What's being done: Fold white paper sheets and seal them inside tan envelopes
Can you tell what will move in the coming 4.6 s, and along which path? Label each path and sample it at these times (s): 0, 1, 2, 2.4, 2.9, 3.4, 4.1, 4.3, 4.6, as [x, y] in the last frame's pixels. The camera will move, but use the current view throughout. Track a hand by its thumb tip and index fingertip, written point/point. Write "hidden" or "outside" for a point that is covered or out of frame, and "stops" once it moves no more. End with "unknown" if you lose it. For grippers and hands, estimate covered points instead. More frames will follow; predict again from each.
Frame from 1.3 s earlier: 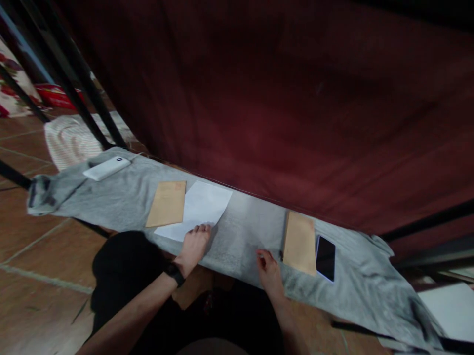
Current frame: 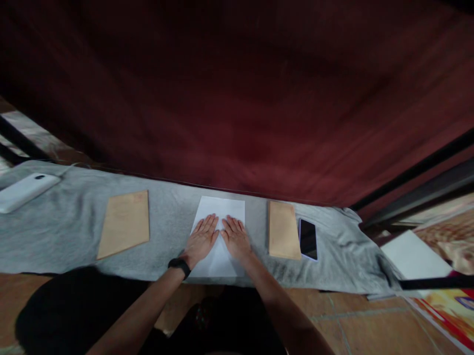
left hand: [216, 233]/[218, 220] [201, 275]/[212, 258] [194, 257]/[196, 253] [199, 236]/[197, 241] [198, 232]/[197, 233] [218, 228]/[217, 217] [211, 226]/[213, 213] [212, 226]/[213, 213] [212, 225]/[208, 211]
right hand: [223, 232]/[222, 221] [230, 283]/[231, 257] [245, 260]/[239, 257] [248, 239]/[245, 246] [248, 240]/[250, 232] [226, 239]/[229, 225] [216, 224]/[220, 213] [217, 226]/[224, 214] [235, 230]/[242, 218]

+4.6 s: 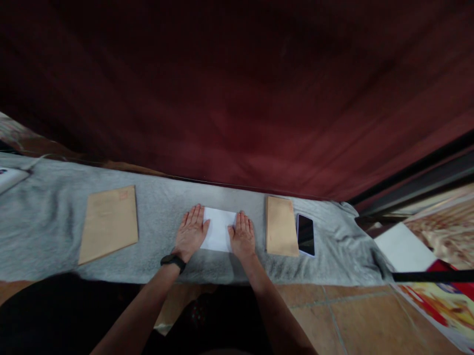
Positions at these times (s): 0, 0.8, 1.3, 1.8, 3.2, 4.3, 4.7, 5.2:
white paper sheet: [217, 230] [219, 229] [217, 230] [220, 208] [213, 237] [213, 237] [215, 235] [216, 227]
left hand: [206, 223]/[203, 208] [208, 236]/[206, 220] [196, 236]/[190, 224] [215, 225]/[214, 207] [200, 242]/[192, 226] [192, 244]/[185, 228] [219, 259]/[217, 240] [204, 257]/[200, 237]
right hand: [231, 228]/[239, 215] [219, 238]/[225, 223] [230, 240]/[240, 226] [223, 230]/[216, 213] [222, 228]/[223, 215] [233, 240]/[235, 225] [241, 239]/[247, 227] [241, 221]/[239, 222]

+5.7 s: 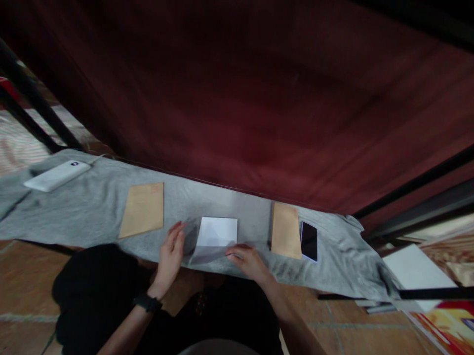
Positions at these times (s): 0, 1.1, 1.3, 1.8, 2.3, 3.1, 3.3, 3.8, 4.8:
white paper sheet: [216, 242] [217, 231] [217, 232] [218, 231] [219, 232] [218, 231] [218, 232] [215, 216] [223, 237]
left hand: [182, 233]/[186, 225] [200, 235]/[200, 229] [199, 235]/[199, 229] [207, 233]/[208, 226] [218, 238]/[218, 225] [209, 239]/[204, 224] [208, 239]/[204, 224] [218, 229]/[222, 221] [229, 240]/[227, 225]
right hand: [227, 256]/[223, 258] [234, 232]/[236, 221] [233, 232]/[236, 220] [216, 241]/[221, 226] [220, 235]/[220, 222] [235, 234]/[238, 229] [234, 235]/[236, 232] [222, 228]/[217, 224] [214, 248]/[215, 232]

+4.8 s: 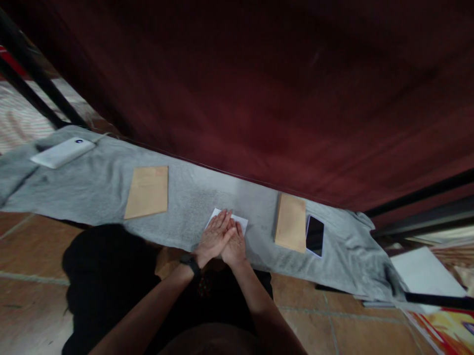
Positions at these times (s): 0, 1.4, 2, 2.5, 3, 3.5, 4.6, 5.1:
tan envelope: [148, 191] [148, 191] [148, 191] [148, 191] [148, 191] [148, 191] [166, 197] [198, 214]
left hand: [232, 230]/[230, 214] [223, 230]/[224, 215] [213, 228]/[211, 213] [213, 229]/[211, 214] [215, 229]/[211, 211] [225, 229]/[221, 213] [181, 219]/[184, 216] [207, 228]/[201, 210]
right hand: [217, 236]/[218, 220] [224, 236]/[229, 222] [241, 237]/[245, 223] [245, 228]/[248, 224] [245, 224]/[243, 224] [243, 224]/[243, 224] [245, 225]/[244, 223] [239, 228]/[236, 227]

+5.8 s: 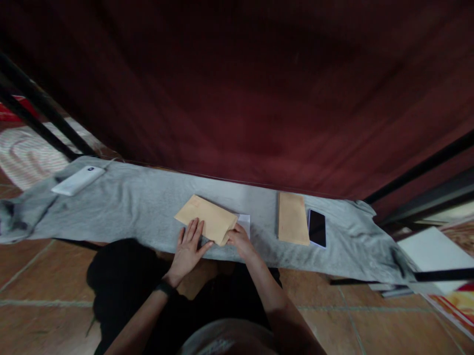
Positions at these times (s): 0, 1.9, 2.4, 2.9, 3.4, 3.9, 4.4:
tan envelope: [207, 219] hidden [190, 214] stops
right hand: [226, 234]/[222, 226] [221, 230]/[223, 219] [219, 229]/[222, 216] [229, 233]/[230, 218] [254, 229]/[255, 220] [253, 227]/[250, 228] [246, 223]/[242, 217]

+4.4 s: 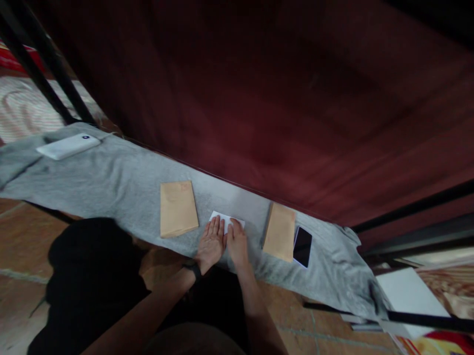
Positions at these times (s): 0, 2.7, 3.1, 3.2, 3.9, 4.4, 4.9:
white paper sheet: [225, 228] [227, 229] [239, 236] [240, 240] [229, 233] [241, 238] [250, 232]
tan envelope: [179, 208] [179, 208] [178, 207] [179, 208] [188, 203] [200, 210] [204, 213]
left hand: [224, 237]/[224, 221] [222, 228]/[216, 207] [174, 231]/[176, 214] [170, 233]/[174, 218] [196, 228]/[200, 223] [218, 230]/[222, 219] [225, 232]/[229, 216]
right hand: [234, 228]/[231, 221] [221, 246]/[229, 226] [243, 242]/[244, 238] [243, 247]/[245, 243] [239, 248]/[242, 246] [251, 248]/[249, 248] [260, 244]/[259, 244]

